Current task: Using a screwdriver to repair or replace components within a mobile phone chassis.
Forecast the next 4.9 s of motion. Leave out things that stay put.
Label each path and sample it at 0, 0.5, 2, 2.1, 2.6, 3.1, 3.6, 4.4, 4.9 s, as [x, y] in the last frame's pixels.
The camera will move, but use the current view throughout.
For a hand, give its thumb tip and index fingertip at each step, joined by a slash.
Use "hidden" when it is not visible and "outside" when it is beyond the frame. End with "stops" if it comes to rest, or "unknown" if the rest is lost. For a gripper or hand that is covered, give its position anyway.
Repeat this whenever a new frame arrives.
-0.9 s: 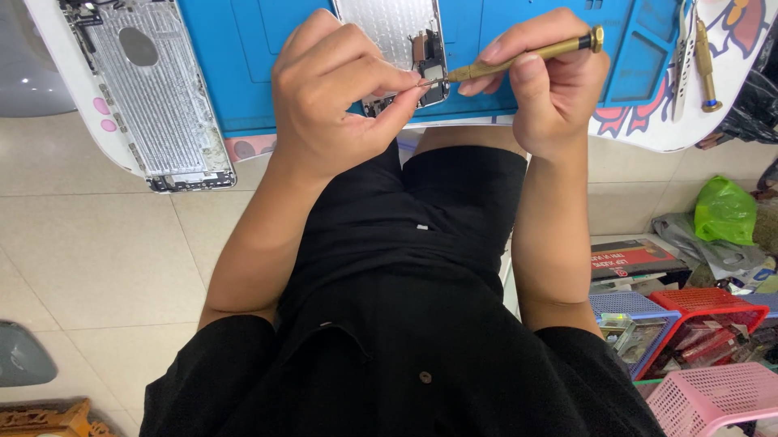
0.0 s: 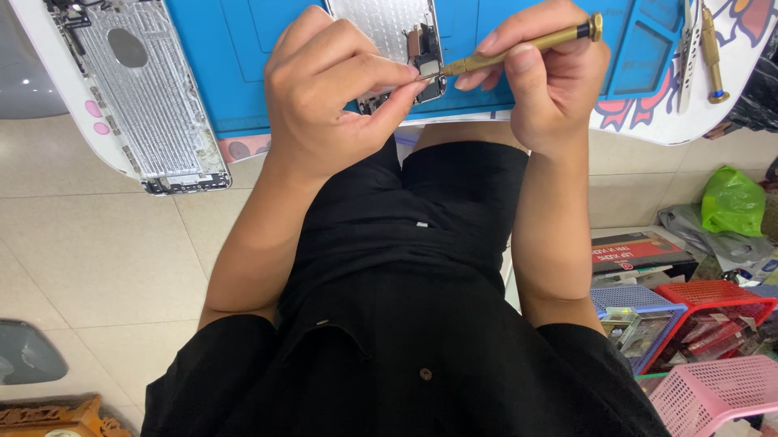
gold precision screwdriver with black band: [518, 52] [518, 49] [522, 42] [524, 37] [547, 46] [494, 62] [485, 49] [482, 48] [479, 54]
left hand: [420, 79]/[406, 80] [425, 85]/[409, 64] [403, 87]/[403, 50] [381, 73]/[391, 46] [381, 50]/[397, 26] [380, 45]/[394, 15] [386, 54]/[400, 30] [411, 44]/[412, 28] [403, 50]/[407, 36]
right hand: [520, 45]/[504, 40] [521, 45]/[501, 40] [528, 35]/[498, 42] [533, 31]/[503, 36] [517, 52]/[534, 31] [454, 76]/[465, 82] [459, 71]/[453, 69] stops

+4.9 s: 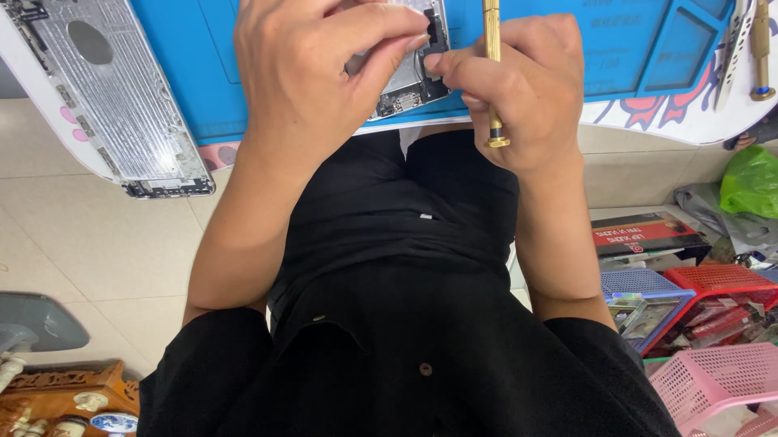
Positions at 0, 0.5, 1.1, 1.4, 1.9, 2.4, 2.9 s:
gold precision screwdriver with black band: [494, 51] [630, 85] [557, 51] [542, 46] [526, 60] [514, 61] [491, 84]
left hand: [404, 45]/[408, 30] [399, 43]/[400, 29] [387, 23]/[395, 12] [385, 24]/[399, 6] stops
right hand: [463, 71]/[456, 70] [707, 116]/[619, 60] [523, 44]/[537, 35] [501, 42]/[517, 23] [469, 55]/[489, 42] [456, 54]/[482, 37] [436, 77]/[464, 61]

